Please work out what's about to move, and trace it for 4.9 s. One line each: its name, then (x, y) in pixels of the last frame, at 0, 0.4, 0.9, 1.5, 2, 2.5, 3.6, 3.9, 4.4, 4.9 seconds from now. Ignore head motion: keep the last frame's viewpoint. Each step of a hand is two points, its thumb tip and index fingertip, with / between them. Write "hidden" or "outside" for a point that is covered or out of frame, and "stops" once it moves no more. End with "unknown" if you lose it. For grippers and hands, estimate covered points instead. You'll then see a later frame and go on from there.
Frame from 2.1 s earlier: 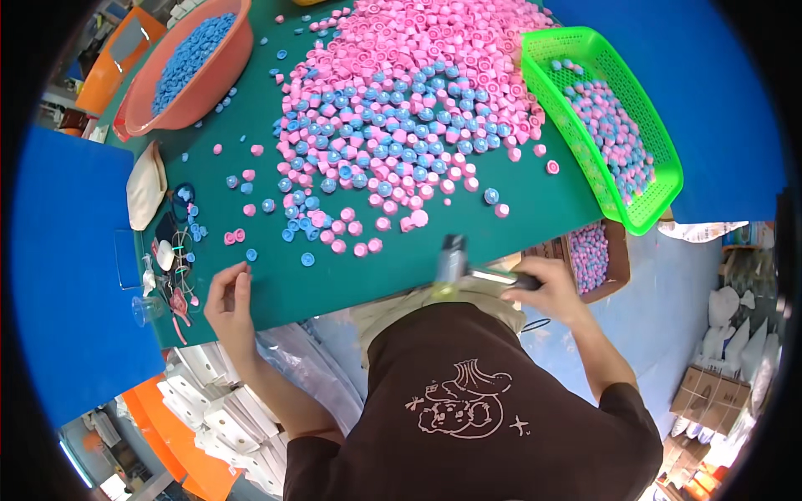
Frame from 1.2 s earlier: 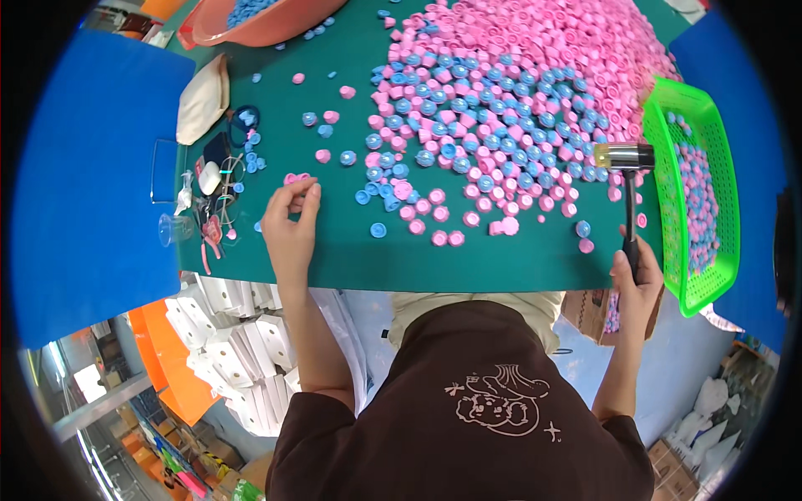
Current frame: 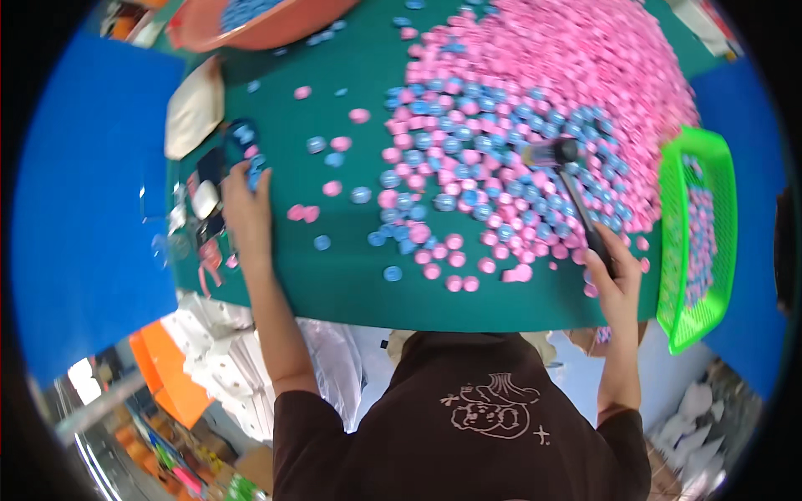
small mallet with black handle: (578, 203) (578, 217) (538, 221) (501, 177) (495, 193) (507, 180) (530, 191) (536, 197) (532, 200) (518, 179)
blue plastic cap: (361, 195) (361, 195) (361, 195) (365, 184) (400, 170) (413, 184) (445, 187) hidden hidden hidden
left hand: (268, 171)/(248, 165) (328, 165)/(317, 156) (318, 168)/(312, 155) (363, 184)/(361, 167) (406, 181)/(398, 160) (415, 197)/(413, 174) (451, 203)/(448, 180) (437, 180)/(431, 156) (454, 171)/(444, 154) (439, 174)/(433, 156)
right hand: (584, 256)/(591, 224) (588, 266)/(595, 230) (564, 270)/(566, 234) (540, 225)/(534, 188) (539, 237)/(531, 200) (545, 228)/(540, 192) (556, 238)/(556, 203) (553, 253)/(557, 223) (559, 248)/(563, 215) (554, 231)/(553, 191)

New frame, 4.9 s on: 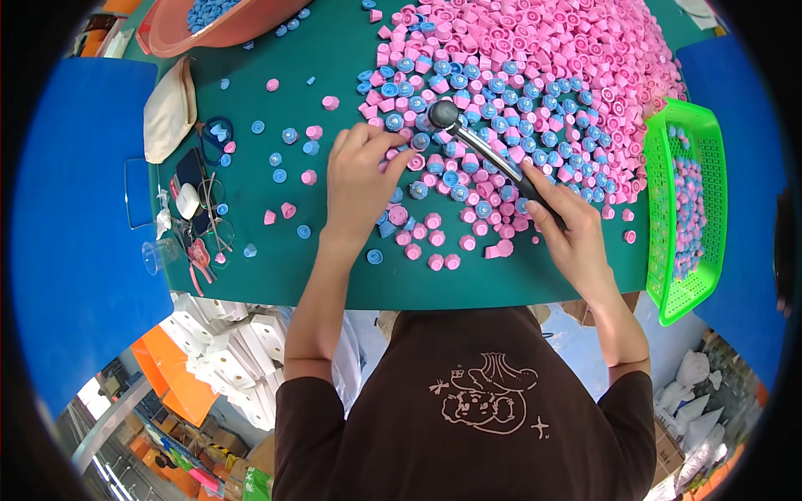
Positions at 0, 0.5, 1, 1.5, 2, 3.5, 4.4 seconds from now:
small mallet with black handle: (490, 155) (499, 168) (479, 160) (491, 158) (491, 173) (469, 191) (502, 166)
left hand: (410, 156)/(403, 139) (420, 153)/(412, 134) (403, 157)/(397, 144) (401, 162)/(398, 150) (398, 170)/(398, 150) (392, 175)/(383, 155) (421, 150)/(414, 133)
right hand: (531, 206)/(527, 165) (533, 216)/(532, 178) (524, 208)/(515, 169) (530, 206)/(525, 166) (530, 220)/(526, 182) (518, 232)/(510, 197) (535, 217)/(532, 179)

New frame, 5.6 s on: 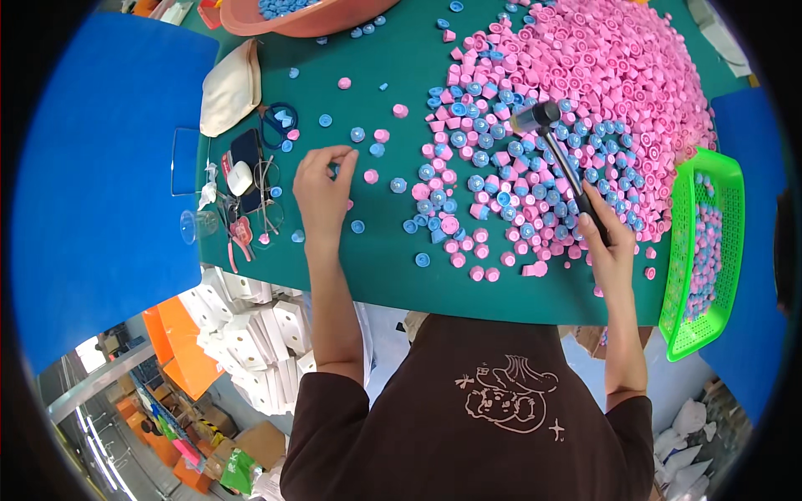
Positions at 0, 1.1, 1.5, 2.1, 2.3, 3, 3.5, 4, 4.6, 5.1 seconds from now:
small mallet with black handle: (564, 164) (553, 166) (555, 169) (520, 149) (515, 147) (493, 131) (508, 137) (502, 138) (482, 125) (508, 132)
blue plastic cap: (357, 134) (393, 133) (436, 122) (431, 116) (432, 112) hidden hidden hidden hidden hidden
left hand: (350, 157)/(344, 152) (396, 141)/(387, 126) (438, 136)/(440, 117) (436, 124)/(424, 114) (437, 121)/(424, 112) (421, 133)/(415, 122) (424, 121)/(421, 103) (428, 123)/(429, 106) (413, 123)/(409, 103) (440, 140)/(436, 127)
right hand: (579, 215)/(586, 181) (573, 218)/(577, 184) (577, 216)/(580, 183) (552, 195)/(552, 160) (548, 191)/(545, 157) (535, 176)/(526, 138) (542, 182)/(538, 147) (541, 182)/(534, 146) (529, 172)/(518, 133) (549, 175)/(539, 138)

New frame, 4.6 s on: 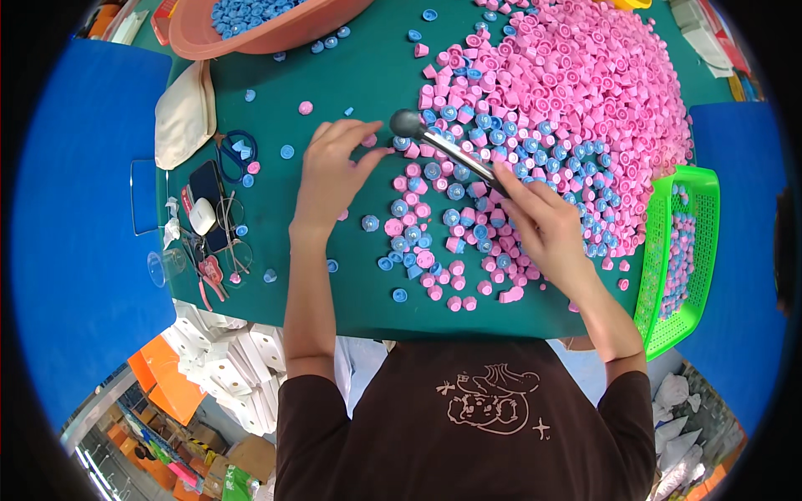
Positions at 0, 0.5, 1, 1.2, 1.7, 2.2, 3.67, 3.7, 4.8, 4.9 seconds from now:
small mallet with black handle: (459, 155) (485, 161) (499, 192) (530, 173) (518, 174) (514, 181) (520, 157) (524, 159) (512, 178) (501, 181)
blue plastic cap: hidden (322, 169) (322, 169) (322, 169) (322, 169) (322, 169) (322, 169) (322, 169) (350, 149) (355, 149)
left hand: (384, 152)/(379, 130) (412, 168)/(408, 154) (419, 174)/(418, 157) (428, 182)/(427, 163) (316, 212)/(306, 206) (335, 212)/(321, 198) (294, 122)/(287, 113) (289, 129)/(281, 119) (344, 153)/(339, 143) (350, 153)/(344, 143)
right hand: (507, 204)/(498, 166) (528, 205)/(519, 169) (535, 234)/(527, 200) (553, 226)/(554, 191) (541, 226)/(542, 191) (538, 230)/(539, 196) (541, 208)/(540, 172) (544, 209)/(544, 174) (537, 229)/(538, 193) (532, 228)/(532, 192)

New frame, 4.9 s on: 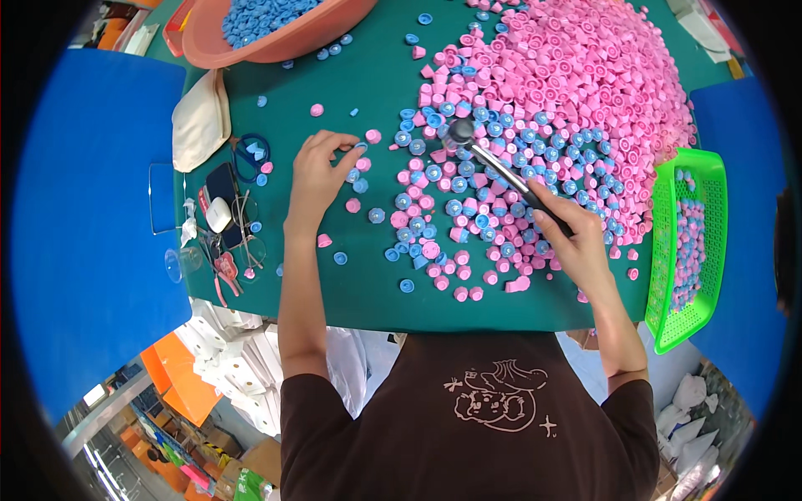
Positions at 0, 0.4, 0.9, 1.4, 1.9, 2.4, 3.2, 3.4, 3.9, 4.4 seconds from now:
small mallet with black handle: (501, 170) (492, 188) (492, 184) (515, 186) (504, 185) (512, 162) (475, 135) (493, 144) (499, 153) (493, 152)
blue plastic cap: (361, 147) (350, 145) (360, 151) (442, 162) (440, 160) hidden hidden hidden hidden hidden
left hand: (357, 151)/(351, 142) (350, 151)/(342, 143) (361, 160)/(354, 144) (444, 170)/(439, 156) (442, 169)/(435, 154) (312, 137)/(303, 127) (359, 140)/(352, 128) (322, 154)/(318, 145) (269, 178)/(259, 173) (300, 181)/(294, 177)
right hand: (534, 215)/(532, 180) (531, 227)/(523, 194) (532, 226)/(522, 193) (544, 232)/(543, 197) (539, 232)/(534, 196) (543, 213)/(539, 178) (518, 180)/(509, 147) (529, 188)/(525, 155) (535, 198)/(531, 164) (530, 197)/(526, 162)

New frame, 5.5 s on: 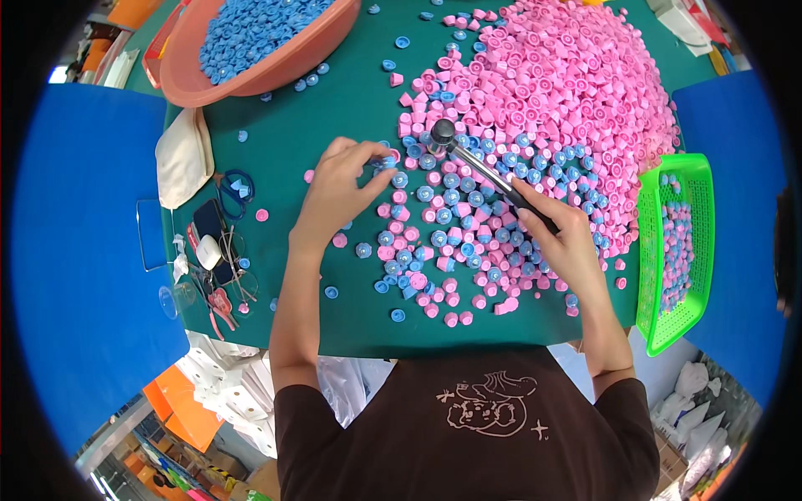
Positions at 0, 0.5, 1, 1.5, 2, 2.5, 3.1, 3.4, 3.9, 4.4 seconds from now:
small mallet with black handle: (484, 170) (474, 178) (457, 162) (513, 158) (589, 156) (591, 175) stops
left hand: (392, 175)/(390, 155) (397, 164)/(387, 150) (386, 159)/(375, 147) (396, 158)/(387, 150) (375, 154)/(367, 145) (477, 262)/(475, 249) (509, 250)/(516, 230) (506, 251)/(512, 240) (698, 264)/(703, 241) (575, 246)/(583, 224)
right hand: (523, 216)/(517, 183) (513, 222)/(506, 189) (505, 212)/(496, 175) (537, 213)/(542, 181) (606, 199)/(616, 178) (538, 259)/(534, 235) (531, 261)/(523, 239) (624, 258)/(634, 238) (564, 308)/(573, 294) (589, 263)/(602, 241)

